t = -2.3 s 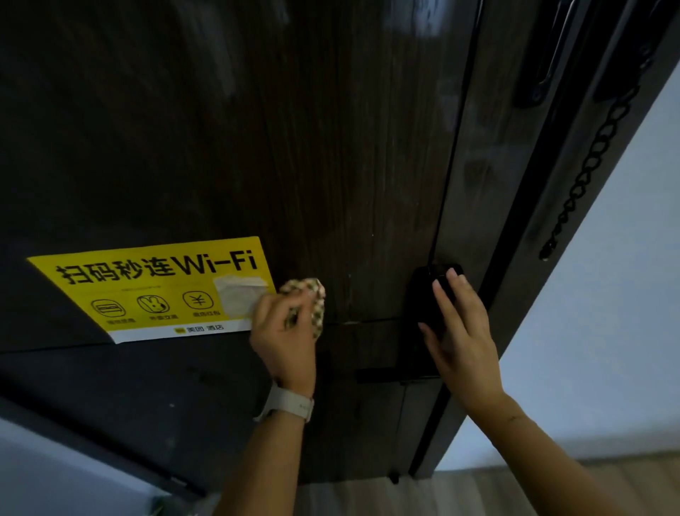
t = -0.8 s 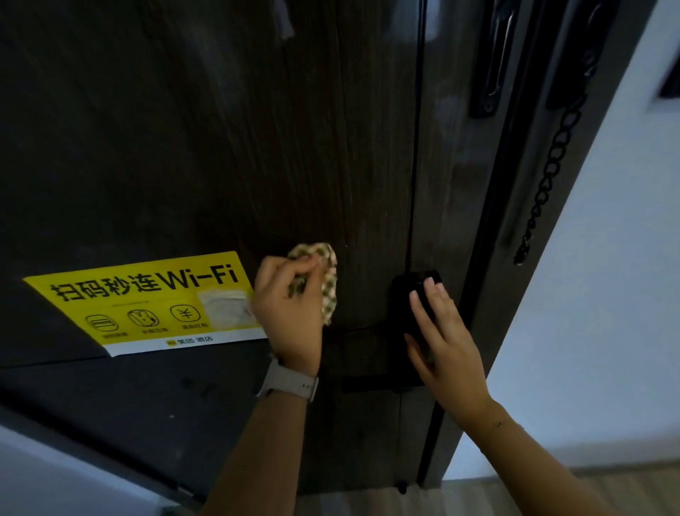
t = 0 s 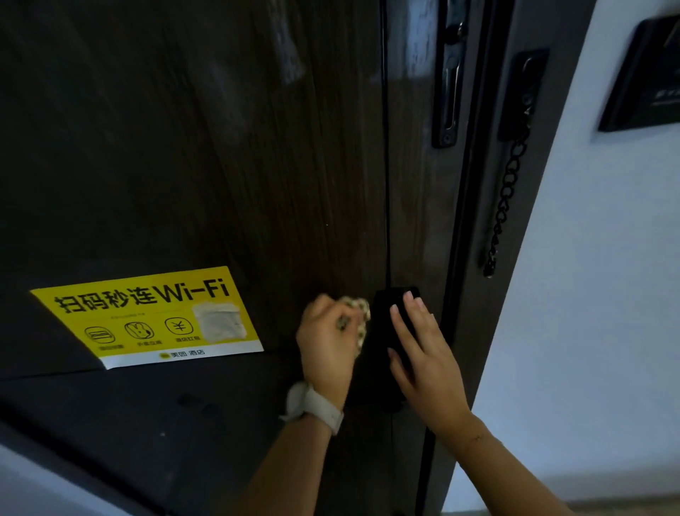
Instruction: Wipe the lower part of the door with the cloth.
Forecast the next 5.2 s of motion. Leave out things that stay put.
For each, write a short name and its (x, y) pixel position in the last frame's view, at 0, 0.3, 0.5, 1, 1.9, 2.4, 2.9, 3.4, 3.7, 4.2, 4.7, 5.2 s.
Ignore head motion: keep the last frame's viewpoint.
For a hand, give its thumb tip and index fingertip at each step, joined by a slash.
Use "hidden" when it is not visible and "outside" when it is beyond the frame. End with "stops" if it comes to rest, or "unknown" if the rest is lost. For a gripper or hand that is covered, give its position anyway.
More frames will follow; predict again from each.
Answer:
checkered cloth: (356, 317) (365, 316) (363, 252) (424, 246) (278, 515) outside outside outside outside (134, 508) (124, 449) (114, 448)
left hand: (358, 316)/(357, 317) (363, 318)/(366, 318) (365, 238)/(362, 235) (426, 235)/(425, 233) (265, 490)/(259, 477) outside outside outside outside/(107, 511) (77, 500)/(72, 483) (74, 442)/(46, 428) (70, 446)/(40, 434)
right hand: (391, 352)/(395, 306) (396, 354)/(395, 306) (400, 354)/(396, 307) (469, 346)/(477, 295) (285, 470)/(277, 474) (164, 486)/(152, 490) outside/(75, 515) outside outside/(159, 511) (134, 495)/(139, 489) (121, 449)/(115, 441) (120, 449)/(109, 440)

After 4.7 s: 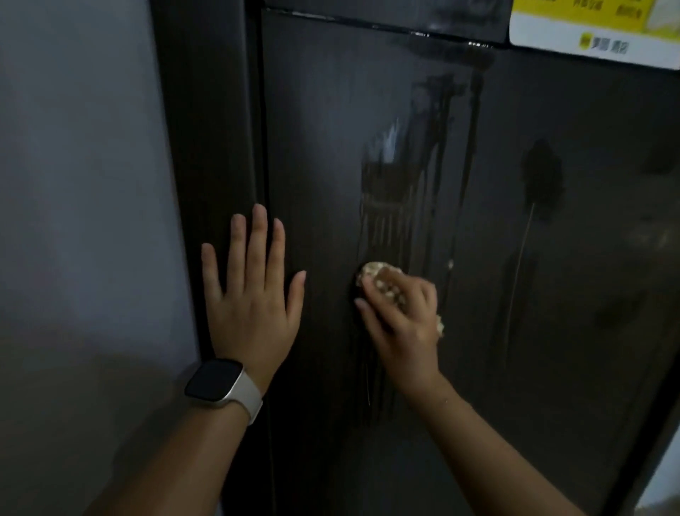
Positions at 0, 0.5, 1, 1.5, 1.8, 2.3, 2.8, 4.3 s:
checkered cloth: (387, 285) (364, 287) (370, 336) (367, 383) (367, 344) (372, 384) (401, 390) (339, 279)
left hand: (295, 269)/(268, 217) (298, 267)/(269, 216) (298, 270)/(269, 219) (298, 270)/(271, 219) (299, 270)/(272, 219) (298, 270)/(271, 219) (298, 270)/(271, 218) (280, 191)/(255, 124)
right hand: (370, 294)/(371, 271) (375, 288)/(364, 265) (375, 340)/(368, 325) (369, 389)/(363, 364) (368, 353)/(366, 328) (372, 368)/(366, 355) (401, 353)/(394, 338) (340, 293)/(319, 269)

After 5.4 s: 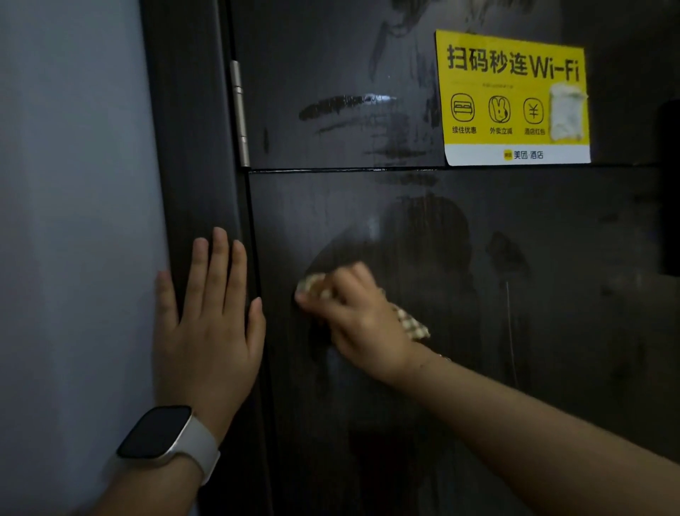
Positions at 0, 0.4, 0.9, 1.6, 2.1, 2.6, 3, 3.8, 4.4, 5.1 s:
checkered cloth: (319, 288) (403, 199) (420, 198) (279, 191) (291, 354) (283, 373) (256, 207) (317, 342) (363, 483) (388, 497)
left hand: (252, 300)/(226, 243) (253, 298)/(226, 243) (250, 298)/(226, 243) (251, 295)/(220, 243) (245, 295)/(222, 244) (242, 297)/(219, 247) (243, 295)/(220, 248) (275, 431)/(240, 383) (297, 505)/(248, 462) outside
right hand: (329, 300)/(304, 284) (417, 214)/(401, 190) (426, 193)/(424, 185) (294, 193)/(283, 184) (314, 356)/(291, 352) (299, 389)/(272, 374) (267, 201)/(256, 190) (331, 339)/(321, 330) (375, 490)/(356, 472) (390, 479)/(383, 468)

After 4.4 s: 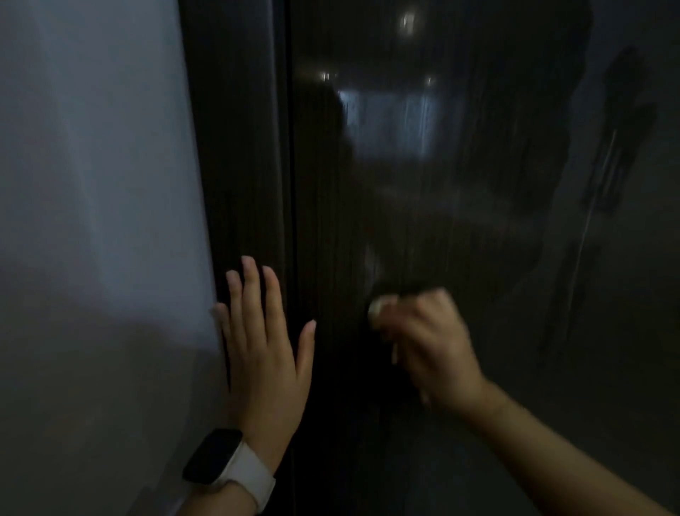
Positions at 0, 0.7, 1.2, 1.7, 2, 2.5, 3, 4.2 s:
checkered cloth: (381, 314) (404, 335) (370, 410) (305, 420) (313, 348) (310, 466) (367, 407) outside
left hand: (312, 319)/(266, 265) (331, 420)/(270, 371) (294, 426)/(269, 373) (296, 444)/(272, 374) (287, 442)/(270, 374) (286, 439)/(270, 375) (285, 435)/(269, 374) (358, 455)/(356, 397)
right hand: (393, 321)/(376, 303) (410, 318)/(404, 308) (375, 412)/(364, 399) (314, 420)/(308, 404) (322, 323)/(314, 312) (315, 480)/(303, 460) (375, 408)/(367, 394) outside

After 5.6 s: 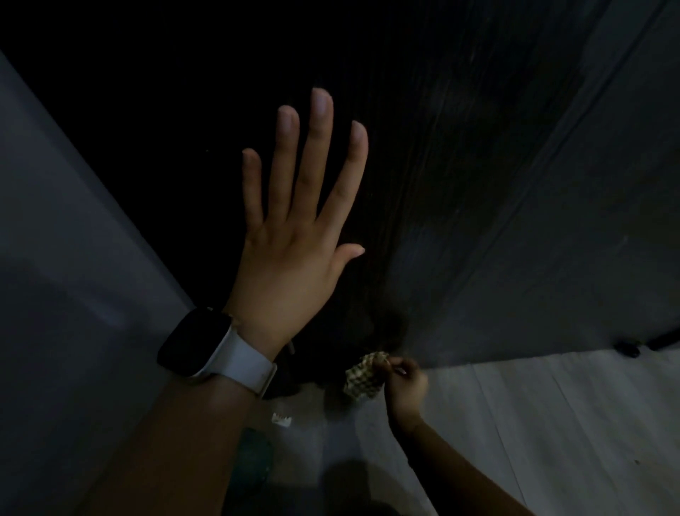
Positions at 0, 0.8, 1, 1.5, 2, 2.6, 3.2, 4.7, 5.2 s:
checkered cloth: (364, 376) (410, 353) (386, 372) (350, 360) (332, 331) (316, 346) (377, 351) (264, 288) (261, 271)
left hand: (360, 237)/(346, 120) (361, 237)/(345, 119) (335, 243)/(329, 138) (273, 248)/(184, 160) (250, 263)/(185, 159) (250, 263)/(181, 159) (267, 261)/(183, 159) (233, 259)/(184, 161) (230, 263)/(186, 162)
right hand: (378, 364)/(382, 366) (428, 336)/(433, 341) (400, 364)/(409, 363) (371, 344)/(376, 345) (354, 301)/(365, 307) (346, 318)/(356, 320) (403, 333)/(411, 333) (279, 271)/(278, 255) (277, 243)/(272, 230)

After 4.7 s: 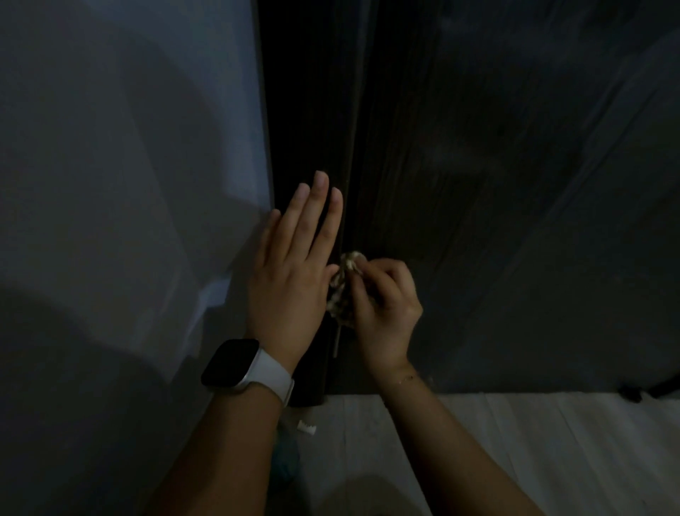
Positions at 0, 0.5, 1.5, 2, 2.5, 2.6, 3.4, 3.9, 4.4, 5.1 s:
checkered cloth: (344, 285) (349, 270) outside outside outside outside outside outside outside outside
left hand: (330, 259)/(327, 186) (326, 261)/(329, 187) outside outside outside outside unknown
right hand: (357, 273)/(357, 261) (363, 250)/(361, 240) outside outside outside outside outside outside outside outside

